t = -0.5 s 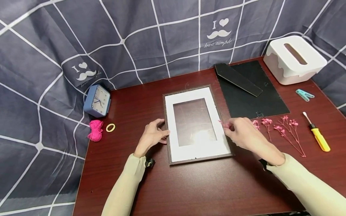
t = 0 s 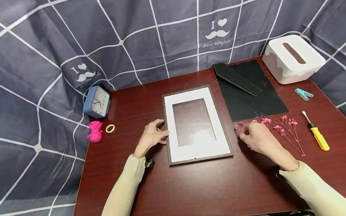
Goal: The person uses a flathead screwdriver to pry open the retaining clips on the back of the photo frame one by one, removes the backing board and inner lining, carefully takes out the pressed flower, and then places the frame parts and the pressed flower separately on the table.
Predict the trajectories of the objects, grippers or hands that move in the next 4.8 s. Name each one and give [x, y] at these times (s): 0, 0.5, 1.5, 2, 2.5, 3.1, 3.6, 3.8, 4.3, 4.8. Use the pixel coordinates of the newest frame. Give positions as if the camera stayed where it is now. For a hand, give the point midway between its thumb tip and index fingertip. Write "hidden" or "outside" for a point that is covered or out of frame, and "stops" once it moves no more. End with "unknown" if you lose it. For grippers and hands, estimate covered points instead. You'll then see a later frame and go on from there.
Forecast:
white photo mat: [194, 124] [194, 124] [194, 124] [194, 124] [193, 123] [192, 119] [186, 113] [170, 106] [138, 107] [137, 112]
left hand: [169, 127] [169, 126] [168, 126] [180, 146] [183, 145] [172, 135] [167, 143] [151, 137] [120, 133] [119, 135]
right hand: [243, 136] [244, 137] [232, 141] [230, 145] [229, 143] stops

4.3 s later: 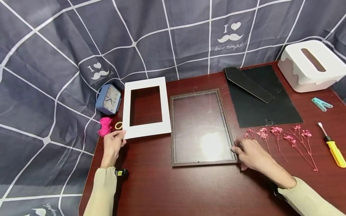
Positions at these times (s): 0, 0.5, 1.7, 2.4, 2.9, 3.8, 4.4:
clear plastic pane: [201, 126] [201, 126] [201, 126] [201, 135] [207, 133] [211, 83] [200, 95]
brown wooden photo frame: [201, 127] [201, 127] [201, 127] [201, 136] [200, 137] [203, 160] [203, 161]
left hand: [127, 131] [127, 133] [167, 145] [180, 151] [179, 151] [176, 175] [174, 177]
right hand: [234, 148] [234, 148] [235, 151] [238, 161] [243, 158] [245, 66] [222, 70]

